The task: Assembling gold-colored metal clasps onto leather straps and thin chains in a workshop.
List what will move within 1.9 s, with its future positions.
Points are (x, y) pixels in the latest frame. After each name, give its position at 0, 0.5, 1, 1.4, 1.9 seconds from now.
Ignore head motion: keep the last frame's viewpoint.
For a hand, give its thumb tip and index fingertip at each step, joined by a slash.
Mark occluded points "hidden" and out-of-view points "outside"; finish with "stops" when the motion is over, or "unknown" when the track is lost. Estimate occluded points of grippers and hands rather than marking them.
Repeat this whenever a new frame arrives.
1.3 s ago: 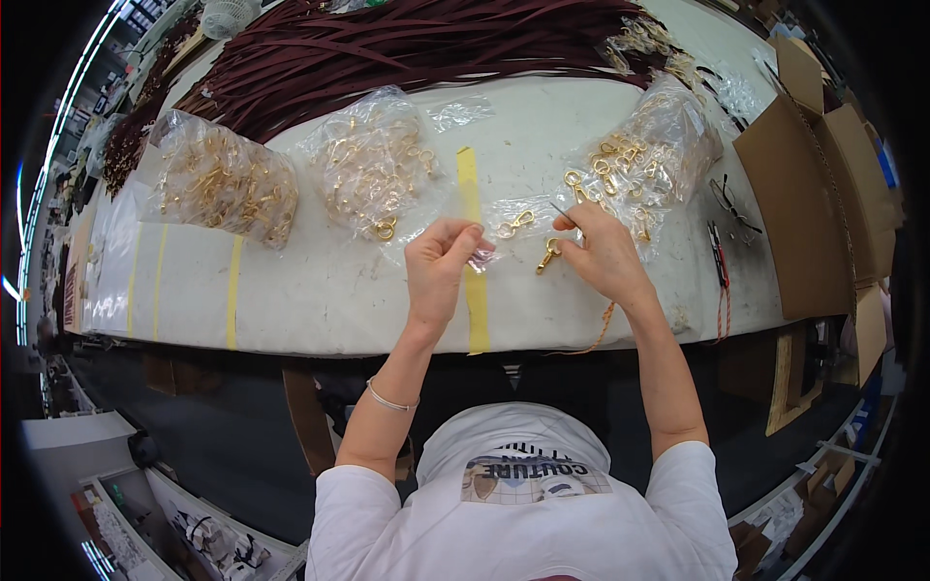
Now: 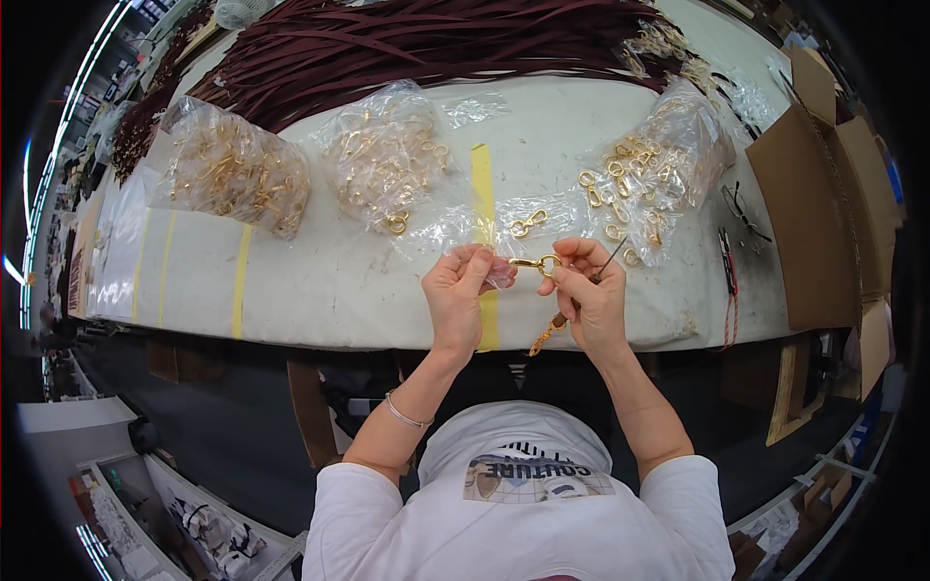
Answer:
gold swivel clasp: (535, 264) (533, 266) (522, 264) (518, 260) (522, 250)
pointed snips with orange cord: (586, 288) (576, 299) (572, 292) (552, 293) (561, 276)
small clear plastic sleeve: (498, 272) (491, 273) (508, 263) (513, 264) (512, 252)
left hand: (483, 250)/(489, 251) (515, 267)/(523, 269) (525, 275)/(533, 265) (519, 269)/(531, 262) (522, 264)/(534, 259)
right hand: (556, 270)/(555, 249) (552, 280)/(556, 269) (549, 273)/(554, 250) (537, 270)/(534, 240) (537, 252)/(544, 257)

